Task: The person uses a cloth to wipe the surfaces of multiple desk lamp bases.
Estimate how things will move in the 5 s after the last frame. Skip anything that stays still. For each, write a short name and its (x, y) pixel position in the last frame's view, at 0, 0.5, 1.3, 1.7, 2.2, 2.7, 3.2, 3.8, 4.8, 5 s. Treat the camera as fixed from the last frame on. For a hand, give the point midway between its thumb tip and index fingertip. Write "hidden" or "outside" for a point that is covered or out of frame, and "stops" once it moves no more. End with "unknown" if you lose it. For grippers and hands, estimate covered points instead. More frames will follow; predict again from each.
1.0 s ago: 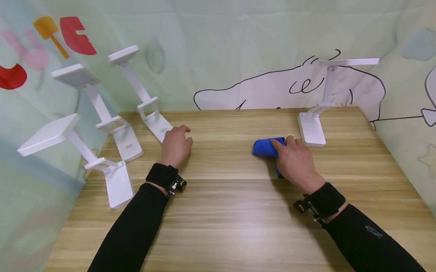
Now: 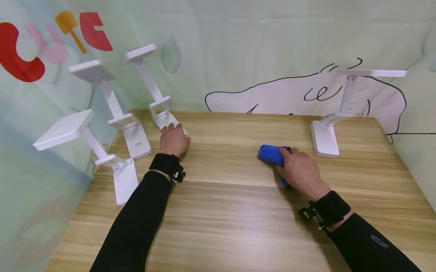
blue cloth: (273, 156) (273, 155) (272, 155) (273, 157) (273, 158) (273, 161) (279, 161) (261, 156) (262, 161) (266, 167)
white folding desk lamp: (157, 94) (158, 95) (176, 99) (193, 104) (223, 116) (249, 128) (264, 136) stops
left hand: (189, 132) (187, 132) (202, 139) (214, 146) (237, 161) (255, 174) (260, 178) (256, 174) stops
right hand: (283, 157) (283, 158) (279, 154) (283, 155) (280, 156) (280, 158) (283, 159) (265, 161) (261, 166) (265, 171)

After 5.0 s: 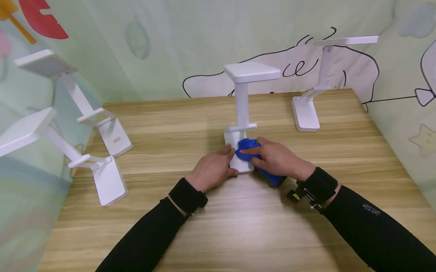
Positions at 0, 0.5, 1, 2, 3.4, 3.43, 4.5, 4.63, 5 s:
blue cloth: (250, 150) (251, 149) (251, 143) (268, 153) (245, 141) (244, 141) (251, 168) (253, 165) (245, 146)
right hand: (250, 154) (251, 156) (251, 149) (265, 140) (248, 142) (247, 143) (252, 170) (254, 163) (248, 154)

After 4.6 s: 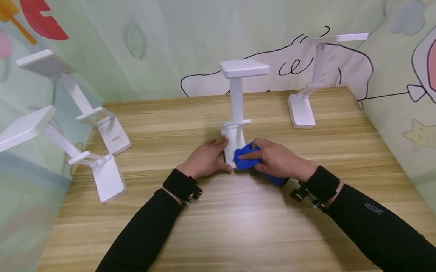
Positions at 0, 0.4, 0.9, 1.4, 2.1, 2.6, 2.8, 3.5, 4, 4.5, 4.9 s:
blue cloth: (249, 162) (241, 143) (242, 139) (255, 137) (255, 154) (251, 137) (242, 138) (248, 166) (237, 165) (249, 164) (240, 157)
right hand: (251, 160) (244, 151) (245, 143) (258, 133) (257, 151) (254, 134) (247, 139) (251, 172) (237, 173) (253, 170) (246, 155)

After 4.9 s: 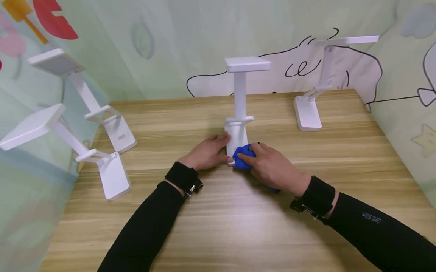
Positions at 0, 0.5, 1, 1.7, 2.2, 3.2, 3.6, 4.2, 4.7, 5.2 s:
blue cloth: (245, 158) (246, 139) (259, 145) (255, 150) (276, 187) (232, 165) (209, 141) (237, 139) (233, 138) (232, 139)
right hand: (251, 157) (250, 141) (260, 137) (259, 148) (261, 170) (239, 151) (251, 155) (245, 157) stops

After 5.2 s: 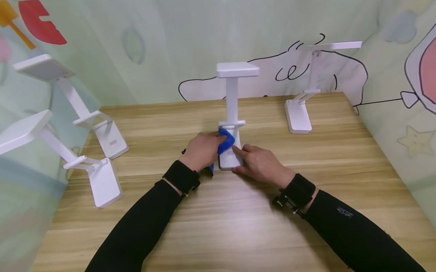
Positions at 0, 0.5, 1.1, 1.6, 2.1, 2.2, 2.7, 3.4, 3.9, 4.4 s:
blue cloth: (224, 142) (206, 135) (214, 146) (214, 166) (214, 182) (211, 161) (225, 156) (227, 161) (215, 156) (211, 147)
left hand: (227, 144) (210, 128) (217, 132) (220, 154) (221, 171) (218, 157) (228, 157) (230, 163) (220, 155) (217, 138)

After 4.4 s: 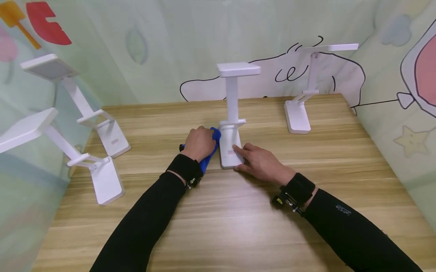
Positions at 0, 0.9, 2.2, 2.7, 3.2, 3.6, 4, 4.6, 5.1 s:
blue cloth: (212, 147) (214, 157) (215, 158) (216, 157) (215, 158) (215, 158) (215, 157) (216, 157) (211, 162)
white folding desk lamp: (232, 113) (238, 109) (240, 108) (244, 104) (253, 98) (262, 91) (265, 86) stops
left hand: (218, 137) (222, 156) (221, 154) (221, 155) (221, 155) (221, 155) (221, 155) (222, 155) (208, 163)
right hand: (239, 157) (243, 154) (244, 152) (248, 150) (255, 142) (262, 135) (264, 130) (265, 130) (271, 134)

